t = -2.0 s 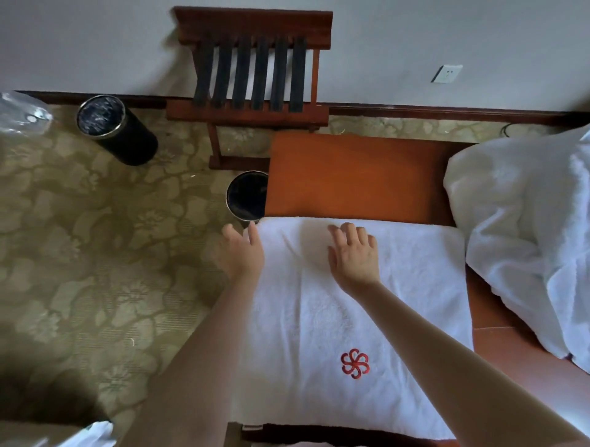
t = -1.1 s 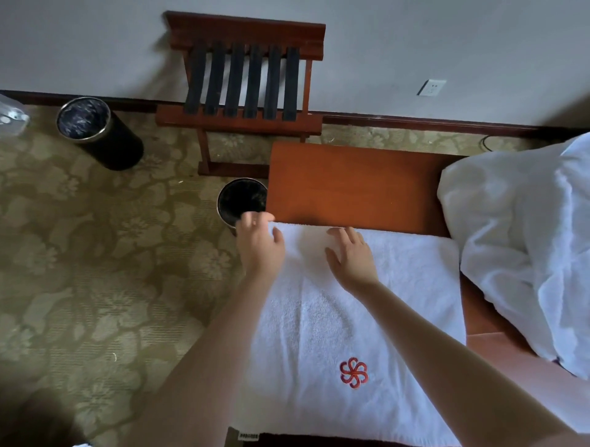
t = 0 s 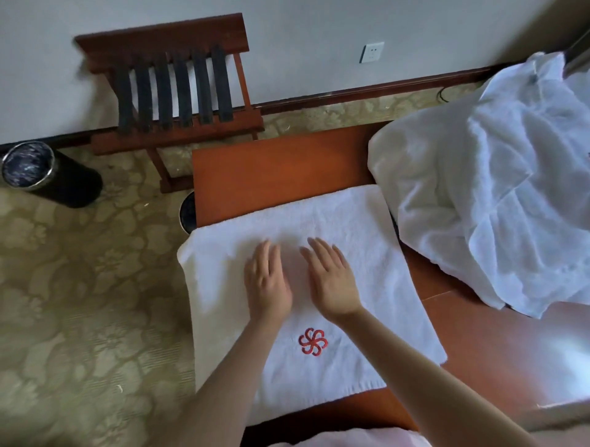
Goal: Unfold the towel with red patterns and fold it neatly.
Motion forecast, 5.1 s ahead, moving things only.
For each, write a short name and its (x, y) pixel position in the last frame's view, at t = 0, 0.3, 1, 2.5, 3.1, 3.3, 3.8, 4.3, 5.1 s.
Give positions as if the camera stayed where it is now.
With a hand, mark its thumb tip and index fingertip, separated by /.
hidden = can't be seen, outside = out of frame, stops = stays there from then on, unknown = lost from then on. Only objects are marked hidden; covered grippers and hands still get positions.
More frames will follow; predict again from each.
white hand towel with red flower emblem: (304, 290) (302, 293) (308, 292) (305, 294) (295, 258) (284, 187) (254, 54) (285, 241) (299, 285)
left hand: (277, 272)/(274, 251) (278, 282)/(246, 255) (298, 326)/(279, 300) (206, 233)/(202, 234) (161, 182)/(153, 200) (106, 105)/(98, 118) (24, 54)/(31, 75) (176, 294)/(177, 303) (226, 394)/(220, 375)
right hand: (314, 267)/(307, 250) (349, 268)/(354, 239) (380, 311)/(378, 280) (323, 191)/(330, 193) (354, 145)/(360, 156) (372, 57)/(375, 68) outside (378, 243)/(381, 244) (361, 365)/(376, 355)

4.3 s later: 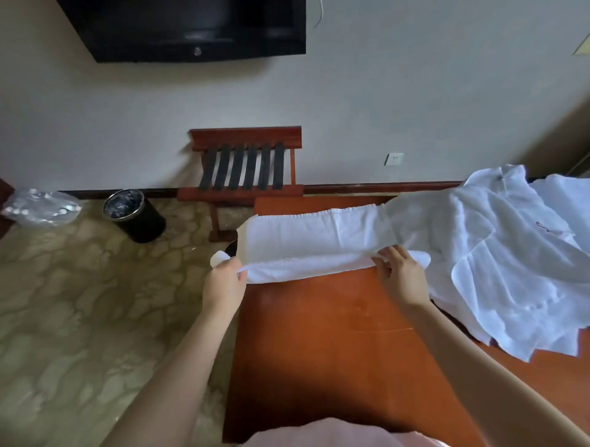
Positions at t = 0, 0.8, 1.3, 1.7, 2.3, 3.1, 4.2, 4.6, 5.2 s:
white hand towel with red flower emblem: (313, 249) (318, 299) (323, 298) (321, 303) (321, 300) (317, 303) (318, 302) (319, 298) (314, 268)
left hand: (235, 272)/(234, 278) (244, 378)/(241, 365) (283, 285)/(278, 289) (273, 239)/(272, 238) (264, 233)/(264, 236) (250, 239)/(250, 243) (254, 239)/(258, 236) (254, 233)/(259, 233) (232, 201)/(237, 197)
right hand: (378, 258)/(380, 259) (362, 373)/(375, 367) (359, 282)/(360, 284) (355, 237)/(353, 235) (355, 232)/(348, 232) (363, 234)/(369, 239) (362, 232)/(366, 231) (376, 233)/(368, 229) (380, 190)/(382, 194)

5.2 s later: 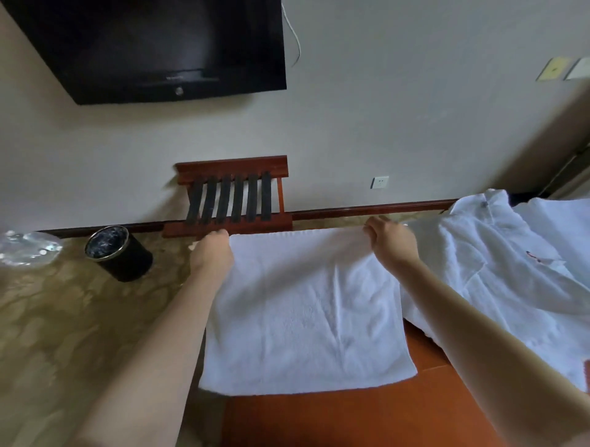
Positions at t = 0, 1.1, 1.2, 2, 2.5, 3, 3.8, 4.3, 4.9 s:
white hand towel with red flower emblem: (306, 312) (301, 207) (307, 223) (314, 296) (312, 274) (309, 292) (308, 302) (312, 327) (318, 369)
left hand: (216, 246)/(221, 240) (178, 127)/(185, 131) (187, 152)/(189, 161) (222, 238)/(224, 235) (235, 225)/(235, 217) (233, 286)/(235, 293) (270, 331)/(272, 317) (275, 362)/(276, 346) (280, 426)/(282, 415)
right hand: (369, 226)/(370, 229) (425, 116)/(418, 132) (426, 140)/(419, 151) (387, 211)/(388, 219) (373, 214)/(374, 219) (372, 287)/(375, 291) (345, 337)/(344, 322) (348, 364)/(349, 350) (356, 413)/(361, 395)

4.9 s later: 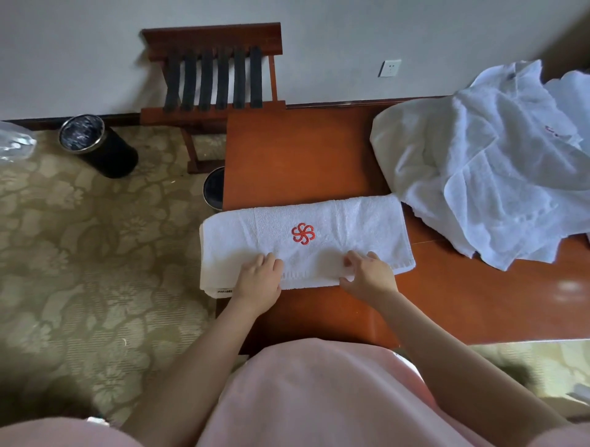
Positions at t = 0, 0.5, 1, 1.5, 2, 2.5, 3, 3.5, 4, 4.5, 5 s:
white hand towel with red flower emblem: (306, 244) (305, 245) (306, 250) (306, 252) (302, 251) (302, 251) (301, 253) (303, 253) (306, 251) (325, 250) (324, 249)
left hand: (270, 287)/(272, 278) (279, 285)/(275, 282) (286, 299)/(284, 290) (294, 291)/(290, 290) (328, 258)/(325, 228) (344, 284)/(327, 228) (342, 292)/(329, 230) (332, 283)/(333, 237) (274, 246)/(278, 236) (299, 251)/(306, 233) (244, 223)/(224, 210)
right hand: (339, 278)/(345, 264) (331, 279)/(318, 269) (334, 291)/(321, 287) (331, 290)/(323, 279) (390, 255)/(403, 246) (401, 254)/(409, 251) (401, 259)/(412, 246) (361, 218)/(368, 198) (308, 232)/(307, 209) (319, 238)/(319, 217) (314, 239)/(313, 215)

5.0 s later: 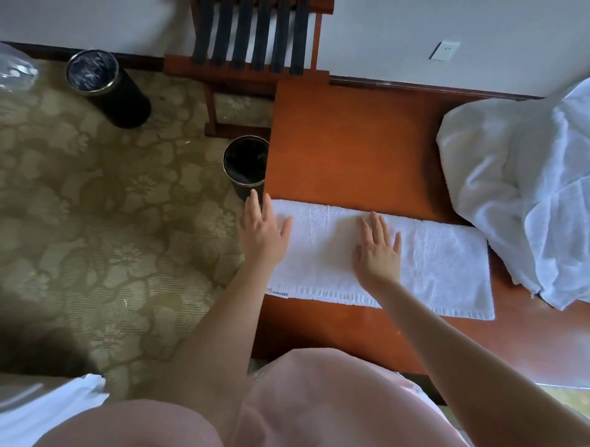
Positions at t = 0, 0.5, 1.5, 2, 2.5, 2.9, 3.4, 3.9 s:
left hand: (287, 216)/(264, 197) (266, 198)/(266, 213) (267, 206)/(259, 222) (253, 232)/(255, 241) (260, 237)/(250, 245) (277, 250)/(252, 242) (290, 255)/(255, 245) (315, 265)/(304, 232)
right hand: (361, 245)/(363, 217) (315, 233)/(311, 214) (311, 249)/(311, 236) (269, 273)/(269, 274) (309, 265)/(298, 259) (350, 253)/(346, 239) (448, 271)/(471, 251) (454, 275)/(452, 250)

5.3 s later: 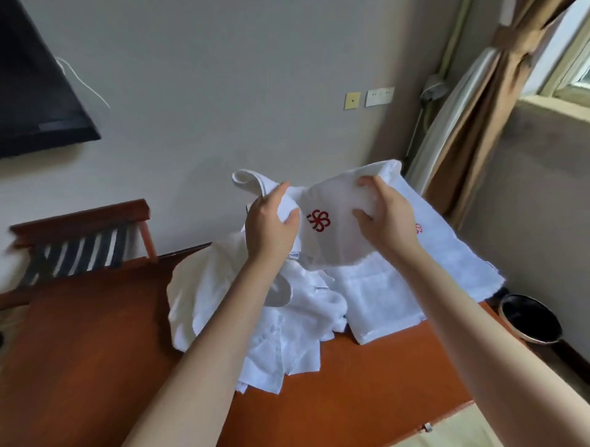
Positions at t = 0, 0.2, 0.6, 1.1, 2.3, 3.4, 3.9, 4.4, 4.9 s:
white hand towel with red flower emblem: (323, 222) (368, 220) (390, 224) (384, 214) (385, 248) (353, 244) (349, 255) (351, 251) (353, 250)
left hand: (292, 210)/(284, 186) (335, 205)/(324, 182) (358, 212)/(346, 192) (362, 221)/(345, 204) (389, 277)/(394, 282) (316, 197)/(311, 195) (314, 208)/(303, 205) (324, 216)/(303, 213) (330, 227)/(303, 227)
right hand: (361, 210)/(360, 185) (401, 205)/(396, 181) (416, 204)/(410, 184) (400, 193)/(381, 184) (381, 198)/(352, 197) (347, 186)/(352, 184) (343, 196)/(342, 185) (355, 208)/(358, 190) (364, 220)/(365, 206)

